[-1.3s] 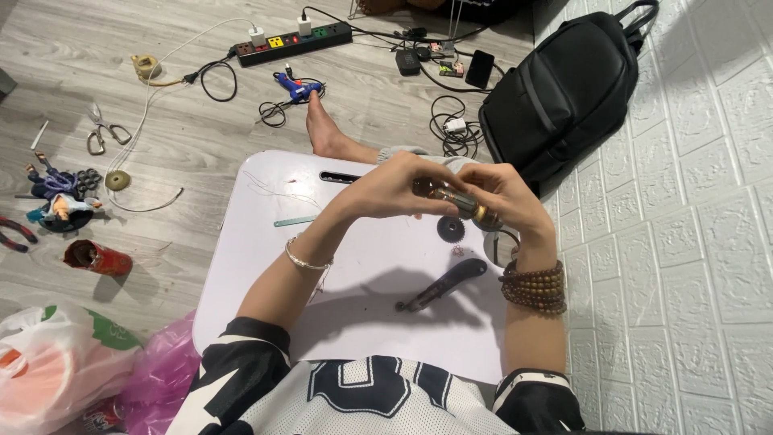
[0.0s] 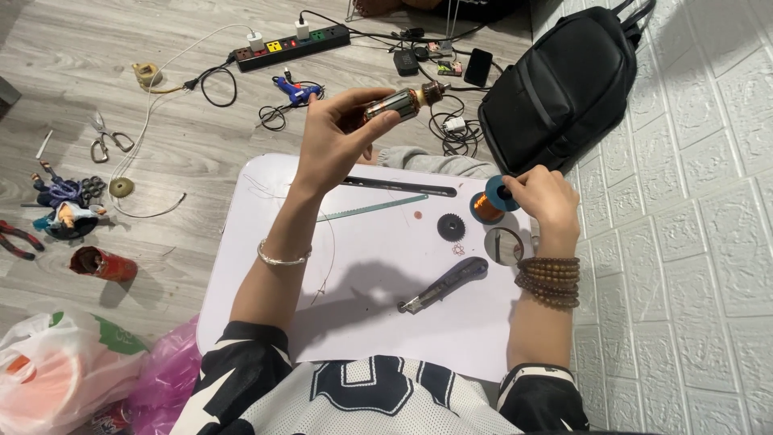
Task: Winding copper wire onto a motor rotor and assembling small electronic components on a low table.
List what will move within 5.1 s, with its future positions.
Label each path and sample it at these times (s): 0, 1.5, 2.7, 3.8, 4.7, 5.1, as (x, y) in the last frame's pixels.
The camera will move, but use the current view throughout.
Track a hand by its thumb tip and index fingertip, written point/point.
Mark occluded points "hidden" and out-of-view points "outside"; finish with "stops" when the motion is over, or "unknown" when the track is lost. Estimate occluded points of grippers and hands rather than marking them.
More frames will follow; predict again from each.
motor rotor with copper windings: (396, 106) (429, 169) (443, 140) (452, 161) (436, 124) (385, 83)
blue spool of copper wire: (494, 199) (500, 199) (500, 199) (500, 199) (464, 207) (476, 205)
left hand: (400, 114)/(394, 89) (423, 184)/(430, 158) (449, 154)/(448, 125) (453, 168)/(461, 138) (429, 128)/(433, 110) (371, 98)/(374, 78)
right hand: (512, 181)/(514, 187) (458, 185)/(455, 182) (453, 163)/(445, 178) (493, 161)/(487, 166) (468, 194)/(476, 207) (478, 176)/(502, 201)

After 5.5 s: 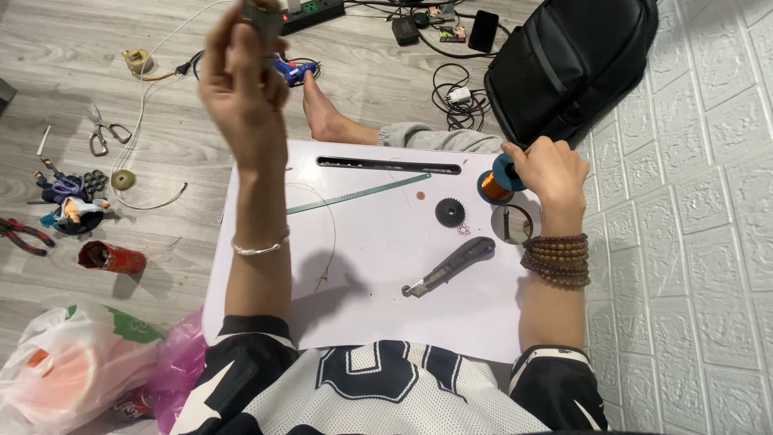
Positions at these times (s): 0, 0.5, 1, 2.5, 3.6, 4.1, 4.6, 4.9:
motor rotor with copper windings: (258, 19) (78, 49) (263, 66) (436, 180) (451, 175) (461, 176) stops
left hand: (247, 39)/(248, 9) (59, 81)/(50, 39) (260, 86)/(250, 50) (433, 198)/(441, 158) (449, 199)/(450, 149) (441, 179)/(450, 155) (445, 191)/(451, 157) (443, 188)/(453, 154)
right hand: (508, 145)/(530, 175) (512, 145)/(531, 171) (481, 138)/(481, 121) (497, 179)/(484, 185) (459, 202)/(462, 157) (460, 196)/(470, 159) stops

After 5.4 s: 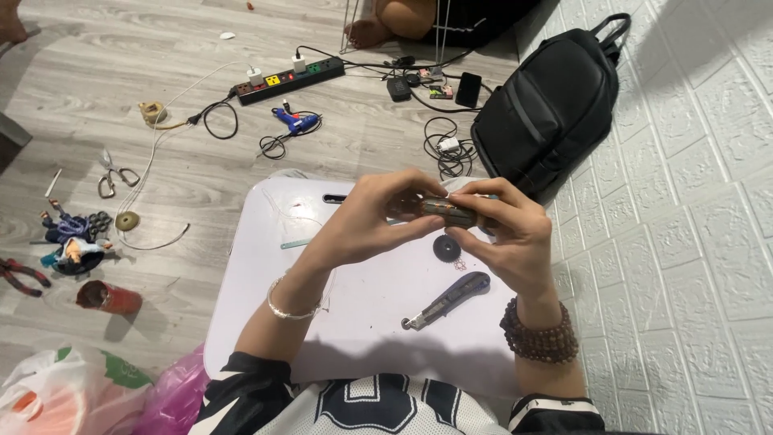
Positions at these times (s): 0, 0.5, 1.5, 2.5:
motor rotor with copper windings: (447, 211) (441, 207) (420, 191) (449, 238)
left hand: (443, 224)/(446, 192) (447, 221)/(448, 193) (423, 203)/(424, 176) (445, 247)/(450, 224)
right hand: (447, 227)/(453, 197) (445, 223)/(450, 194) (471, 213)/(473, 191) (462, 220)/(464, 215)

